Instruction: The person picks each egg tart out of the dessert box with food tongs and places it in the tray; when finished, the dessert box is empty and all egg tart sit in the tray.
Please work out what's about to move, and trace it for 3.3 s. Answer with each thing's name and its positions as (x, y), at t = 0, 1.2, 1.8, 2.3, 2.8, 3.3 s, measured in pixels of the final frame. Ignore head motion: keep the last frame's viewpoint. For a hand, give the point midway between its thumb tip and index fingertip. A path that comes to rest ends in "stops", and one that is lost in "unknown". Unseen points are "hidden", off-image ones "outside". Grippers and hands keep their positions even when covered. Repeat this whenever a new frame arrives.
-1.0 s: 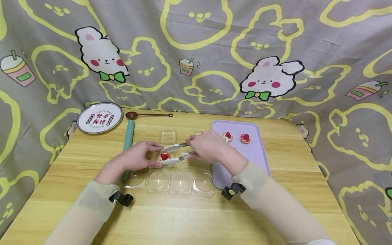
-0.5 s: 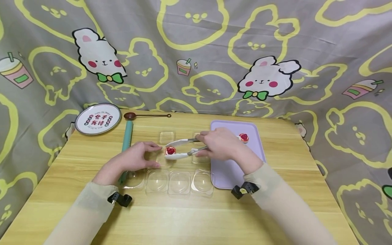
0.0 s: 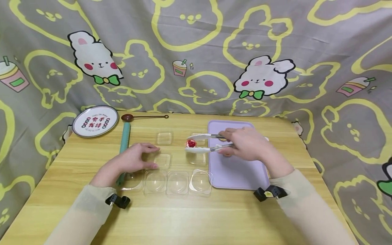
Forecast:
white-tipped metal food tongs: (210, 142) (264, 150) (263, 154) (266, 154) (275, 149) (284, 147)
egg tart with red topping: (191, 144) (242, 147) (243, 151) stops
right hand: (219, 146) (273, 155) (273, 159) (276, 158) (283, 155) (291, 155)

